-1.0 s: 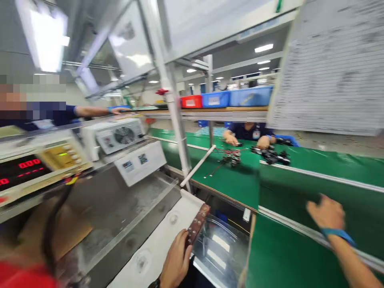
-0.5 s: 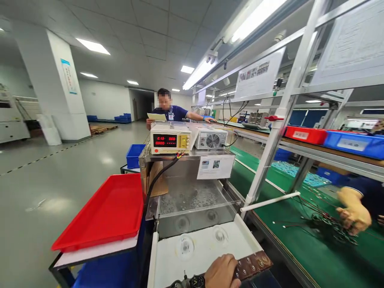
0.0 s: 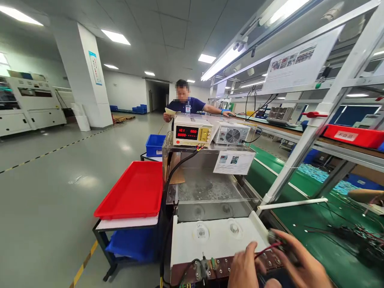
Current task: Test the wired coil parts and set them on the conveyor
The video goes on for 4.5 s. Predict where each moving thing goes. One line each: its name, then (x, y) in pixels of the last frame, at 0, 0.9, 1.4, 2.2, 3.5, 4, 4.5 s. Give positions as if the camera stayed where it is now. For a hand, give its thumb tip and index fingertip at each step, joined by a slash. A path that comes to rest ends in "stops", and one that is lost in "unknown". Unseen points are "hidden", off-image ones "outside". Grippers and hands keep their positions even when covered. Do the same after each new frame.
small coil part with red and black wires: (273, 240) (203, 230) stops
left hand: (279, 281)/(259, 247) (212, 279)/outside (216, 244)/(214, 246) (218, 247)/(211, 256) stops
right hand: (278, 253)/(276, 235) (199, 232)/(205, 226) stops

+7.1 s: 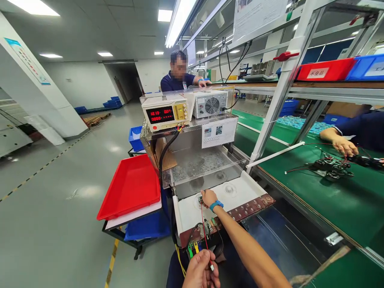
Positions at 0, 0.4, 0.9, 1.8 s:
left hand: (208, 248)/(212, 258) (210, 225)/(207, 226) (210, 213)/(208, 214) (212, 211)/(211, 212)
right hand: (201, 191)/(202, 198) (201, 204)/(200, 197) stops

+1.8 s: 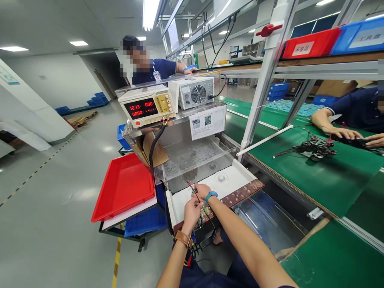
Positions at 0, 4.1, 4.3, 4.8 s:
right hand: (193, 195)/(196, 189) (190, 189)/(192, 189) (199, 189)/(195, 187) (193, 195)/(194, 190)

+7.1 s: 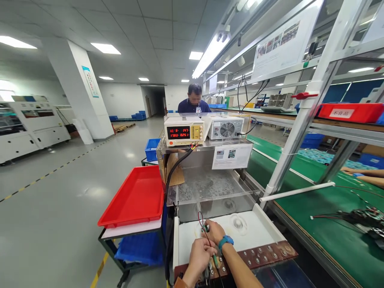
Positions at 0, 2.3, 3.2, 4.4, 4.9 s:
left hand: (214, 251)/(214, 248) (249, 253)/(244, 245) outside (217, 242)/(216, 241) (218, 246)/(216, 244)

